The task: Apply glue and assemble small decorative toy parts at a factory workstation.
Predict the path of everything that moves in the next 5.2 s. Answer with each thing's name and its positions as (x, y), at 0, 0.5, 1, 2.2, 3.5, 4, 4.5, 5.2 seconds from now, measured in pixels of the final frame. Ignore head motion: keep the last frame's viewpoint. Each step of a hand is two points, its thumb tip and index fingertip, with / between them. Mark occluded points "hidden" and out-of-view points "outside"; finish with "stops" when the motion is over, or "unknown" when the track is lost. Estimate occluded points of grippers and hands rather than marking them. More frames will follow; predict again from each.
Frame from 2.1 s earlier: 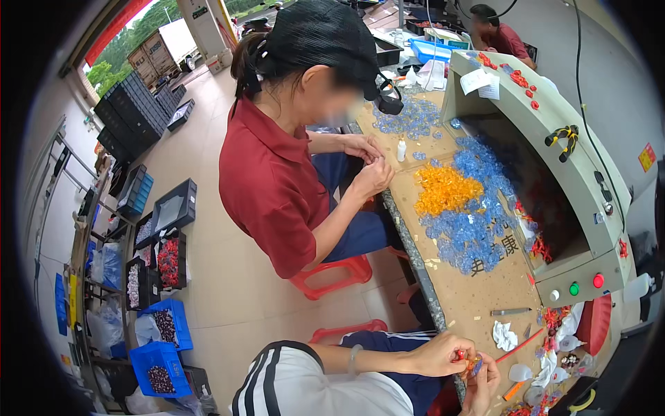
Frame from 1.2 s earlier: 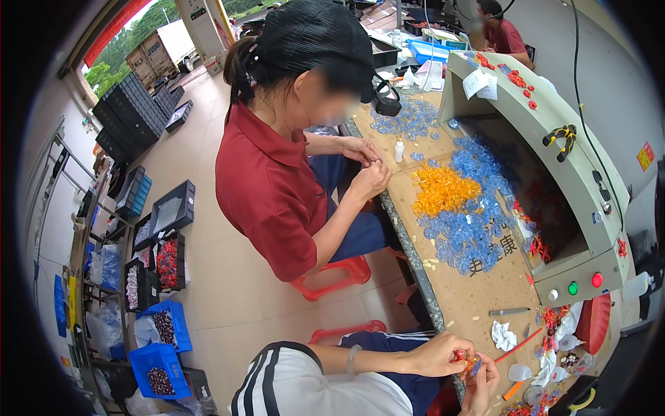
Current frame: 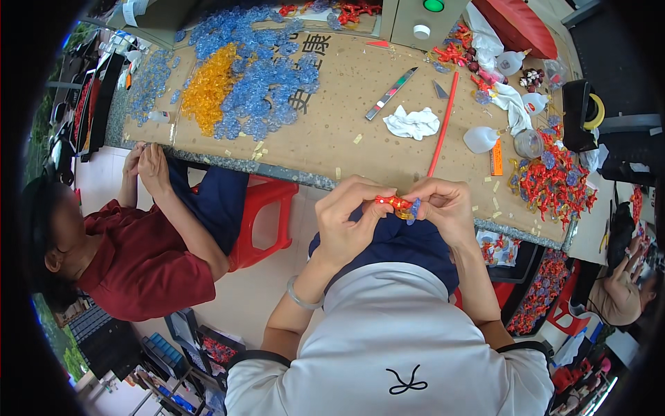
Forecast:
red toy figure with blue and amber parts: (400, 206) (401, 212) (397, 208) (391, 195) (388, 188) (389, 190) (384, 189) (380, 192)
right hand: (409, 207)/(405, 196) (411, 210)/(409, 203) (410, 212)/(408, 205) (415, 187)/(409, 175) (397, 191)/(398, 176) (399, 192)/(400, 182) (396, 191)/(396, 181) (394, 191)/(395, 183)

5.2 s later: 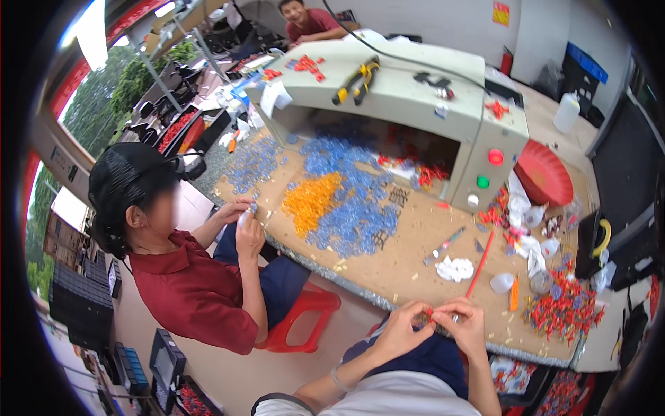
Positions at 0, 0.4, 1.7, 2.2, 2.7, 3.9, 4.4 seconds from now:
red toy figure with blue and amber parts: (426, 315) (431, 310) (433, 318) (432, 319) (433, 319) (448, 313) (442, 314)
right hand: (437, 315)/(438, 310) (440, 312)/(440, 307) (440, 320)/(442, 313) (441, 321)/(443, 315) (441, 320)/(442, 314) (457, 304)/(454, 302) (451, 307)/(449, 303)

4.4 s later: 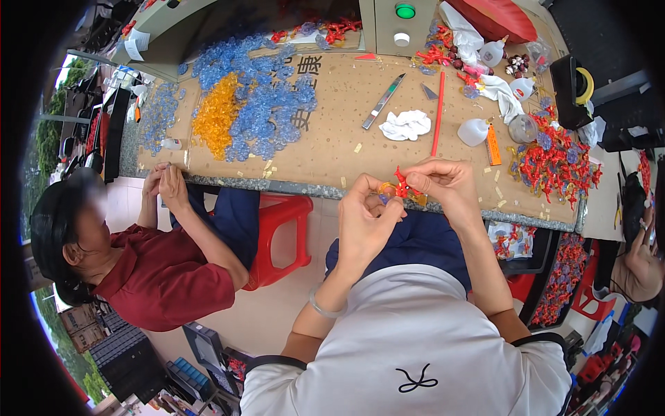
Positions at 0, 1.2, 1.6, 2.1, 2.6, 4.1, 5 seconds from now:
red toy figure with blue and amber parts: (401, 188) (402, 184) (397, 180) (403, 171) (408, 225) (405, 215) (470, 273)
left hand: (396, 198)/(392, 191) (398, 195)/(384, 177) (392, 189)/(369, 166) (382, 187)/(371, 170) (404, 222)/(421, 198) (396, 211)/(398, 201) (465, 268)/(475, 262)
right hand: (409, 177)/(405, 172) (415, 180)/(411, 170) (410, 185)/(405, 171) (413, 181)/(414, 167) (417, 212)/(406, 205) (417, 217)/(415, 206) (477, 280)/(472, 270)

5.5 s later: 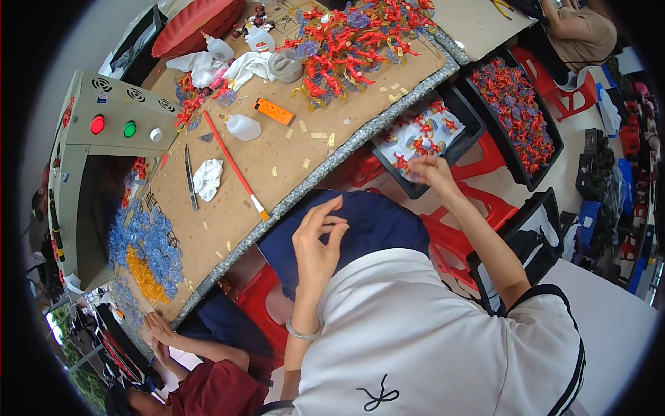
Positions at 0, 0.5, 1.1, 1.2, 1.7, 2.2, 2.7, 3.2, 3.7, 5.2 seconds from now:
red toy figure with blue and amber parts: hidden hidden hidden hidden (122, 165) (147, 222) (224, 239) (236, 238) (233, 236) (225, 249)
left hand: (341, 225)/(339, 199) (313, 227)/(307, 205) (233, 275)/(213, 268) (231, 282)/(213, 275) (237, 286)/(225, 280) (184, 279)/(173, 270) (229, 243)/(226, 235) (235, 243)/(240, 229) (237, 243)/(229, 227) (231, 252)/(224, 247)
right hand: (409, 165)/(407, 164) (393, 160)/(392, 161) (174, 222)/(184, 217) (144, 203)/(152, 198) (126, 165)/(120, 164) (149, 220)/(154, 223) (227, 232)/(224, 222) (231, 220)/(233, 222) (229, 220)/(229, 220) (248, 178)/(248, 167)

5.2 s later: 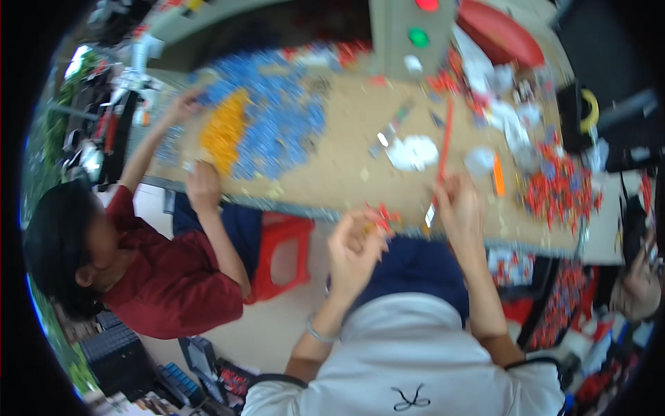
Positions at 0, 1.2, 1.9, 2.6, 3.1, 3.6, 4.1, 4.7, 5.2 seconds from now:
red toy figure with blue and amber parts: (380, 220) (389, 257) (392, 254) (385, 215) (389, 216) (391, 216) (380, 215) (370, 215) (390, 217)
long red-handled brush: (444, 161) (452, 158) (468, 171) (509, 221) (509, 225) (505, 229) (497, 224) (449, 172) (444, 154)
left hand: (383, 230)/(380, 218) (379, 236)/(397, 240) (383, 233)/(398, 234) (395, 229)/(380, 198) (402, 232)/(387, 202) (400, 231)/(388, 202) (390, 227)/(376, 199) (381, 227)/(364, 200) (405, 237)/(382, 200)
right hand: (438, 189)/(446, 182) (412, 204)/(413, 195) (422, 214)/(422, 203) (440, 221)/(443, 217) (437, 227)/(441, 222) (432, 226)/(433, 220) (430, 226)/(433, 220) (445, 200)/(445, 179) (405, 229)/(404, 195)

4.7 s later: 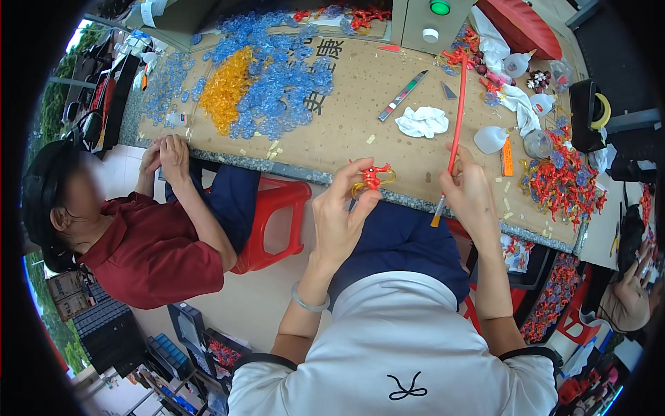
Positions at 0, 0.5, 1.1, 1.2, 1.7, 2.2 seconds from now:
red toy figure with blue and amber parts: (372, 178) (392, 181) (402, 174) (399, 178) (390, 183) (392, 194)
long red-handled brush: (456, 140) (453, 120) stops
left hand: (382, 192)/(366, 162) (408, 203)/(385, 162) (391, 189)/(386, 160) (384, 190)/(385, 163) (382, 187)/(379, 166) (384, 198)/(387, 182)
right hand: (450, 171)/(451, 150) (407, 195)/(408, 161) (403, 195)/(407, 170) (399, 199)/(403, 175) (391, 206)/(394, 183) (406, 213)/(406, 190)

